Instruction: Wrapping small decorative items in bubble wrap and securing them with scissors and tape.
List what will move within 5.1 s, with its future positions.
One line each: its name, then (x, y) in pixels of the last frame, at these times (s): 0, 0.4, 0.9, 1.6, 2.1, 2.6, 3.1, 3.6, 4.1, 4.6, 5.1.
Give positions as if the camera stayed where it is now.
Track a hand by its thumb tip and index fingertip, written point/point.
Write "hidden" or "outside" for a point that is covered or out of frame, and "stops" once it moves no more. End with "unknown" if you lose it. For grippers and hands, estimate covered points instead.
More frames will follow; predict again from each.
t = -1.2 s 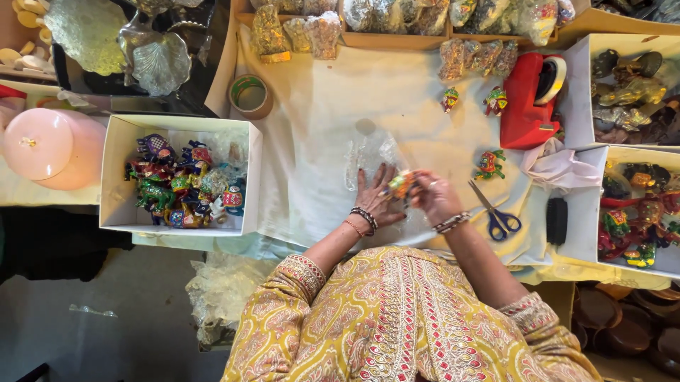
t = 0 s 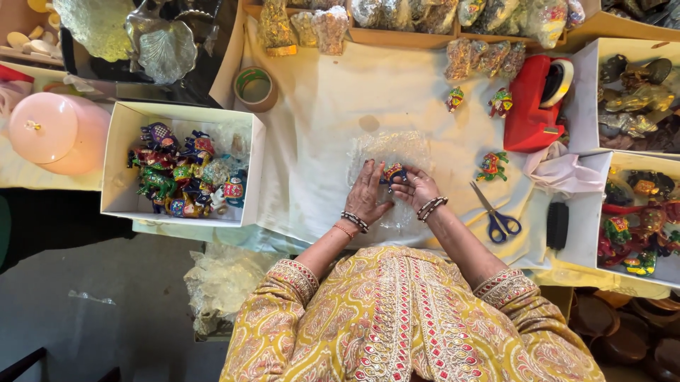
clear bubble wrap sheet: (390, 170) (390, 173) (390, 172) (383, 158) (392, 158) (399, 163) (397, 172) (390, 172) (386, 178) (404, 174) (407, 176)
left hand: (390, 204)/(381, 162) (387, 203)/(385, 169) (385, 215)/(385, 209) (395, 189)/(401, 174) (384, 165)/(386, 155) (385, 149)/(384, 145) (392, 183)/(394, 180) (390, 196)/(394, 185) (330, 162)/(341, 154) (385, 190)/(385, 187) (397, 180)/(393, 174)
right hand: (409, 172)/(405, 166) (416, 177)/(417, 172) (416, 233)/(414, 208) (407, 160)/(412, 159) (400, 183)/(394, 170) (403, 183)/(393, 169) (406, 190)/(401, 183) (409, 193)/(397, 172) (417, 195)/(396, 178) (419, 197)/(400, 185) (411, 202)/(404, 196)

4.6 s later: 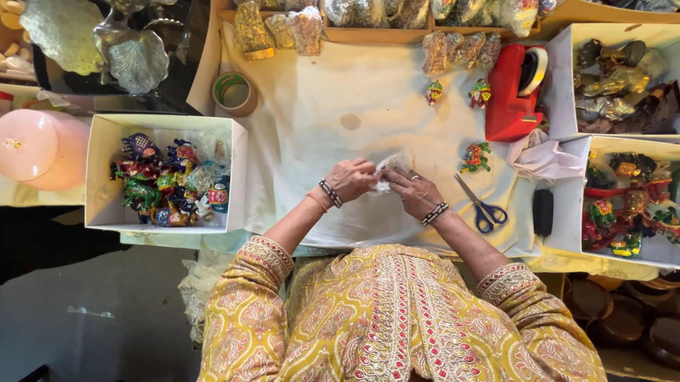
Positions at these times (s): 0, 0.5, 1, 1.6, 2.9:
left hand: (372, 187)/(371, 184) (383, 176)/(380, 170) (386, 180)/(382, 154) (385, 186)/(382, 165) (374, 182)/(379, 170)
right hand: (406, 192)/(386, 181) (399, 197)/(391, 192) (420, 170)/(425, 163) (413, 157)/(395, 168) (389, 192)/(382, 184)

